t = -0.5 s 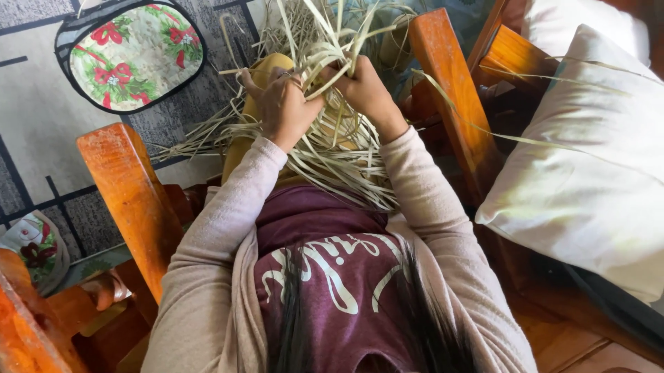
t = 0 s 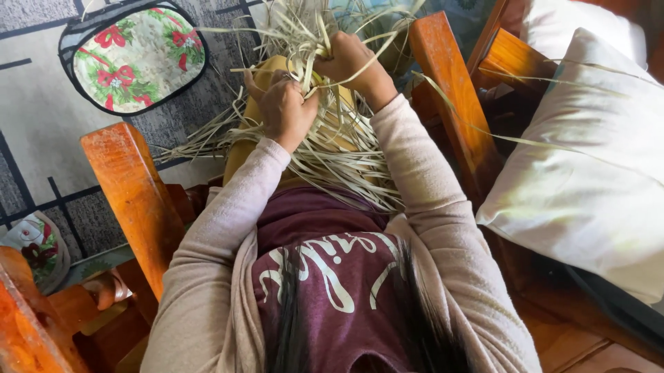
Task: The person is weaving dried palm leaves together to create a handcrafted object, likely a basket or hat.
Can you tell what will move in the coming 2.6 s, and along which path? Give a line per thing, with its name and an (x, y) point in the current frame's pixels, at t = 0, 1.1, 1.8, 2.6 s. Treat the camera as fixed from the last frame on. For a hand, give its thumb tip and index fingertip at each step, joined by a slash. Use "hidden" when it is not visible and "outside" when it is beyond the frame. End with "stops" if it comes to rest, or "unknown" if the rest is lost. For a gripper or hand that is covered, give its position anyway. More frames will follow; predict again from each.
partly woven bundle of dried palm leaves: (324, 108) (316, 115) (300, 126) (300, 119)
left hand: (323, 80)/(306, 98) (305, 87)/(296, 77) (301, 77)/(285, 73) (180, 39)/(179, 55)
right hand: (320, 62)/(332, 62) (331, 99)/(333, 77) (572, 102)/(496, 109) (313, 152)/(319, 95)

